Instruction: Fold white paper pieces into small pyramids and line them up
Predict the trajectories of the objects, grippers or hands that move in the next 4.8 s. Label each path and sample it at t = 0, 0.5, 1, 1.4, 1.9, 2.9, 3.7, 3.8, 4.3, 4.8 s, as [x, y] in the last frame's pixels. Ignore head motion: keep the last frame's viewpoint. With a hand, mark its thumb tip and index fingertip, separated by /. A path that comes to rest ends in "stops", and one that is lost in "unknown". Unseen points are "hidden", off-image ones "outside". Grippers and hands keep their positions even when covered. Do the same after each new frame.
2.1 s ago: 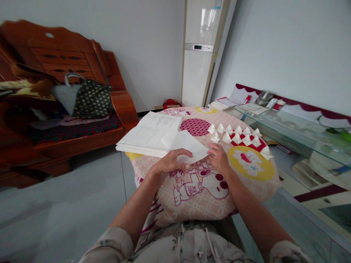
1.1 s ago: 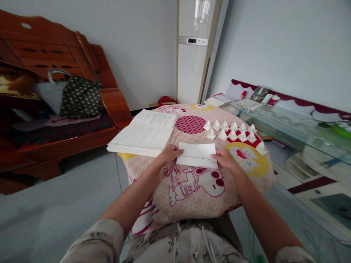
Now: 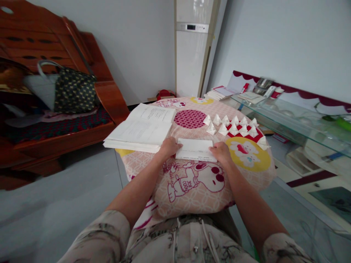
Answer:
left hand: [180, 145]/[175, 146] [180, 144]/[176, 145] [180, 144]/[175, 145] [177, 143]/[181, 140] [184, 145]/[189, 146] [190, 152]/[193, 147] [191, 158]/[197, 152] stops
right hand: [210, 147]/[212, 151] [210, 147]/[212, 150] [210, 147]/[212, 150] [210, 147]/[212, 150] [211, 147]/[212, 150] [211, 148]/[212, 150] [200, 148]/[198, 149] [198, 153]/[196, 155] [196, 160]/[196, 161] [216, 163]/[215, 163]

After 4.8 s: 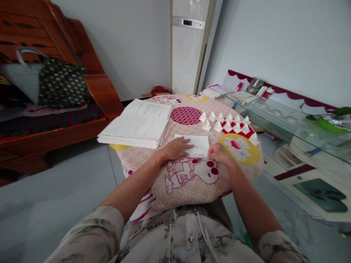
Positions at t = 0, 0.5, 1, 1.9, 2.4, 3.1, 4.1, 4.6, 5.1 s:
left hand: [187, 155]/[194, 148] [190, 156]/[193, 146] [181, 156]/[186, 143] [192, 154]/[194, 144] [193, 147]/[191, 135] [197, 143]/[197, 130] [195, 142]/[200, 135] [195, 142]/[200, 137] [194, 142]/[199, 140]
right hand: [211, 158]/[210, 158] [195, 154]/[196, 154] [194, 154]/[196, 154] [196, 155]/[197, 154] [211, 145]/[211, 147] [203, 140]/[204, 144] [206, 135]/[210, 144] unknown

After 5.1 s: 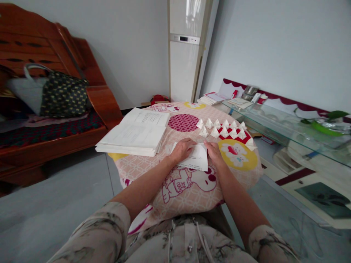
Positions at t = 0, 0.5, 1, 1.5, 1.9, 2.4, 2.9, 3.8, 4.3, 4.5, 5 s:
white printed paper sheet: [194, 157] [189, 145] [188, 142] [193, 174] [192, 174] [193, 175] [193, 176] [189, 175] [194, 159] stops
left hand: [191, 148]/[196, 146] [184, 134]/[182, 138] [182, 131]/[178, 134] [186, 142]/[189, 139] [193, 148]/[192, 151] [196, 149]/[192, 151] [196, 149]/[192, 151] [190, 149]/[187, 151] [188, 149]/[190, 143] stops
right hand: [203, 141]/[207, 150] [209, 136]/[200, 143] [206, 138]/[206, 139] [200, 152]/[203, 153] [199, 152]/[201, 153] [196, 150]/[197, 153] [195, 150]/[199, 154] [198, 156]/[201, 157] [205, 146]/[207, 147] [208, 144]/[209, 146] [211, 145]/[214, 149]

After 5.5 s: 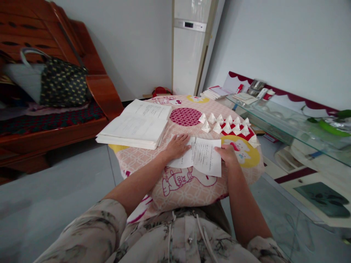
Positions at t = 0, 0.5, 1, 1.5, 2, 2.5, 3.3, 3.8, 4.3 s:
white printed paper sheet: [197, 155] [198, 155] [207, 157] [211, 157] [217, 159] [217, 157] [216, 157] [205, 150] [195, 142]
white printed paper half-sheet: hidden hidden [184, 155] [184, 156] [184, 156] [182, 152] [154, 131] stops
left hand: [189, 146]/[190, 138] [190, 145]/[190, 137] [190, 145]/[190, 137] [190, 145]/[190, 137] [189, 145]/[190, 137] [179, 140]/[177, 129] [143, 122]/[134, 109] [196, 137]/[199, 128] [182, 135]/[193, 125]
right hand: [214, 149]/[214, 150] [214, 149]/[216, 153] [216, 156]/[215, 154] [215, 164]/[214, 156] [221, 165]/[220, 157] [221, 164]/[220, 156] [221, 165]/[219, 157] [210, 159]/[205, 151] [201, 150]/[198, 146]

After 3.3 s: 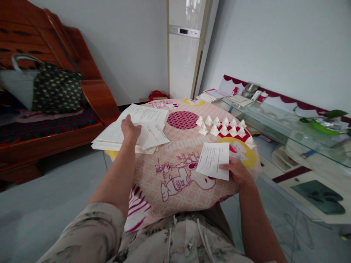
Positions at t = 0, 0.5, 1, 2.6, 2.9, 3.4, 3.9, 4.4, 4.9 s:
white printed paper sheet: [214, 160] [203, 153] [192, 146] [192, 146] stops
left hand: [140, 126]/[130, 114] [194, 141]/[196, 131] [179, 138]/[190, 129] [186, 148]/[179, 151] [180, 145]/[181, 140] [178, 144]/[178, 134] [177, 144]/[176, 134] stops
right hand: [219, 167]/[217, 159] [208, 162]/[203, 154] [199, 154]/[195, 149] [199, 153]/[199, 153] [196, 148]/[195, 148] [199, 148]/[199, 137] [200, 146]/[199, 145] stops

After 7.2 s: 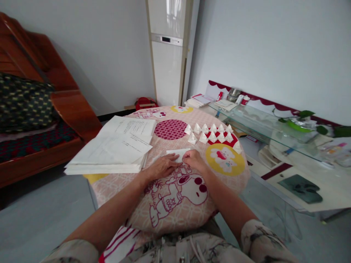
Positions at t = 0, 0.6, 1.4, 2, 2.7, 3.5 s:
left hand: [176, 167]/[182, 165] [175, 169]/[181, 167] [176, 169]/[180, 169] [166, 169]/[163, 175] [176, 161]/[180, 163] [184, 163]/[189, 149]
right hand: [184, 160]/[181, 162] [185, 162]/[182, 163] [183, 162]/[182, 163] [183, 163]/[182, 163] [192, 158]/[192, 159] [175, 157]/[180, 163]

